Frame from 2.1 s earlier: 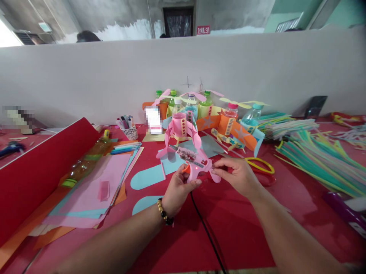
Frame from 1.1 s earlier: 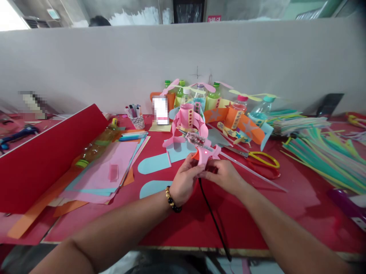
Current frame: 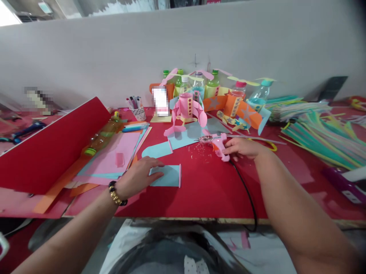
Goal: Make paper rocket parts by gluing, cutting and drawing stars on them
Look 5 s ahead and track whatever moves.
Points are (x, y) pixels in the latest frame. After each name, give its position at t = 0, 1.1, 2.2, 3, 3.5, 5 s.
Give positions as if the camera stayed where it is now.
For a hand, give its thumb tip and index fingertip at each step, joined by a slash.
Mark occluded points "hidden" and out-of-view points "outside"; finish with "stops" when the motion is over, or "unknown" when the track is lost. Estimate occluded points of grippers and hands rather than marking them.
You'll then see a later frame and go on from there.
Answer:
light blue rounded paper wing: (164, 176) (176, 162) (182, 140) (177, 136) (178, 137) (163, 132)
large scissors with red and yellow handles: (257, 142) (257, 142) (257, 142) (257, 142) (248, 140) (216, 142)
left hand: (164, 172)/(166, 167) (177, 161)/(171, 159) (193, 155)/(191, 160) (189, 151)/(188, 158) (189, 151)/(188, 157) (180, 145)/(182, 150)
right hand: (221, 153)/(227, 157) (215, 155)/(217, 156) (233, 125)/(233, 131) (234, 149)/(233, 150) (244, 143)/(246, 144) (217, 155)/(224, 147)

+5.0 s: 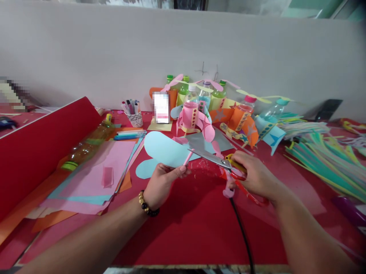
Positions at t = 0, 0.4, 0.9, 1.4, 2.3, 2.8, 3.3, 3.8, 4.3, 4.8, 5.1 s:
light blue rounded paper wing: (166, 150) (166, 151) (165, 151) (165, 150) (164, 150) (167, 149) (202, 220) (196, 197) (200, 171) (198, 161) (190, 164)
large scissors with red and yellow handles: (226, 164) (227, 165) (229, 167) (230, 167) (232, 167) (245, 155) (241, 160) (231, 165) (253, 153) (265, 157) (241, 161)
left hand: (187, 167)/(187, 173) (187, 168)/(188, 172) (188, 168)/(187, 172) (187, 169)/(187, 172) (187, 168)/(185, 172) (188, 169)/(187, 174) (194, 183)/(201, 183) (195, 177)/(198, 169) (191, 173)/(189, 161) (212, 191)/(213, 180) (202, 179)/(203, 183)
right hand: (227, 180)/(236, 171) (232, 179)/(239, 174) (231, 180)/(239, 176) (232, 180)/(240, 177) (229, 188)/(245, 178) (232, 170)/(244, 167) (222, 182)/(227, 173) (214, 191)/(221, 177) (223, 173)/(232, 167) (224, 172)/(235, 165) (215, 179)/(221, 171)

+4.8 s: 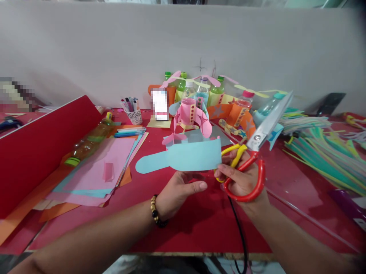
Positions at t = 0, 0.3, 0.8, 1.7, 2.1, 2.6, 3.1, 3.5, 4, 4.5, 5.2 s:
light blue rounded paper wing: (194, 155) (185, 159) (189, 160) (142, 136) (143, 136) (143, 135) (143, 137) (172, 151) (186, 175) (185, 201) (185, 201)
light blue rounded paper wing: (152, 163) (152, 163) (152, 163) (152, 163) (152, 163) (152, 163) (152, 163) (152, 163) (152, 163) (154, 160) (169, 148)
large scissors with red and yellow handles: (252, 146) (232, 150) (242, 151) (204, 174) (203, 175) (205, 176) (205, 173) (224, 154) (213, 160) stops
left hand: (207, 183)/(209, 173) (197, 171)/(198, 176) (202, 180)/(204, 176) (162, 153)/(159, 160) (164, 154)/(160, 163) (165, 155)/(161, 163) (165, 155)/(160, 164) (190, 176)/(182, 182) (184, 170)/(173, 179) (174, 164)/(170, 151) (158, 144)/(155, 143)
right hand: (219, 165)/(230, 159) (210, 172)/(217, 164) (214, 169)/(223, 162) (212, 187)/(210, 193) (209, 188)/(210, 193) (207, 184)/(210, 190) (205, 180)/(212, 192) (212, 178)/(214, 169) (201, 180)/(212, 174) (203, 177)/(210, 171) (206, 175)/(213, 171)

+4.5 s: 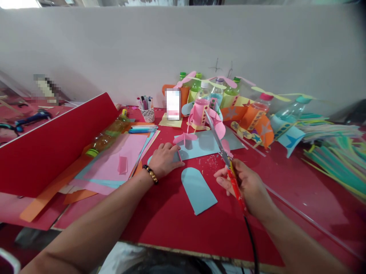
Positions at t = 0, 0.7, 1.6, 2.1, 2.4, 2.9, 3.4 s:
light blue rounded paper wing: (165, 158) (182, 147) (197, 164) (197, 166) (198, 167) (202, 206) (195, 202)
large scissors with red and yellow handles: (228, 163) (227, 162) (221, 171) (226, 167) (229, 164) (234, 160) (222, 164)
left hand: (184, 163)/(180, 150) (172, 142)/(169, 141) (180, 150)/(177, 147) (181, 151)/(178, 148) (181, 151)/(179, 149) (199, 180)/(196, 169) (204, 185)/(199, 170)
right hand: (215, 178)/(222, 173) (219, 176)/(226, 174) (218, 186)/(221, 186) unknown

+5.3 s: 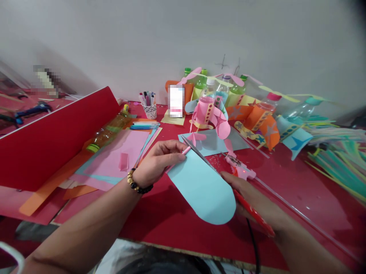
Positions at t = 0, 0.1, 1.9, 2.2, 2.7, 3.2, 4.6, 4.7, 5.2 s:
light blue rounded paper wing: (202, 186) (202, 186) (201, 189) (202, 188) (203, 189) (201, 183) (190, 180) (190, 181) (192, 190)
large scissors with red and yellow handles: (229, 185) (229, 185) (228, 185) (228, 184) (230, 186) (227, 175) hidden (301, 196) (301, 195)
left hand: (188, 157)/(189, 155) (188, 157)/(189, 155) (190, 158)/(192, 157) (189, 158)/(191, 156) (189, 158)/(191, 157) (189, 156)/(191, 155) (191, 164)/(194, 156) (191, 164)/(194, 157) (191, 168)/(190, 164)
right hand: (217, 207)/(215, 192) (217, 206)/(215, 192) (219, 203)/(220, 194) (217, 204)/(217, 195) (218, 199)/(217, 196) (223, 184)/(229, 187) unknown

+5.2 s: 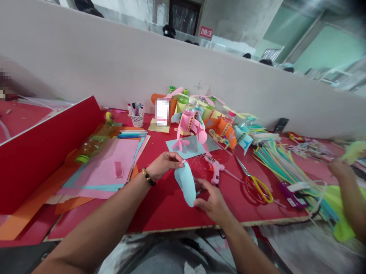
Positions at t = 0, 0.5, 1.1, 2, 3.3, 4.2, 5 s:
pink hot glue gun: (216, 167) (216, 167) (216, 165) (217, 156) stops
light blue rounded paper wing: (185, 183) (182, 177) (182, 176) (172, 178) stops
pink paper tail piece with fins: (180, 143) (180, 143) (180, 143) (180, 143) (180, 143) (174, 147) (179, 151)
left hand: (186, 166)/(183, 164) (167, 160)/(173, 163) (171, 167)/(176, 163) (164, 163)/(170, 161) (173, 156)/(175, 150) (167, 145)/(169, 149) (165, 146)/(166, 149)
right hand: (192, 201)/(193, 181) (195, 209)/(192, 199) (216, 183)/(215, 173) (216, 167)/(218, 163) (197, 164)/(203, 161) (196, 164)/(202, 163) (190, 174)/(191, 170)

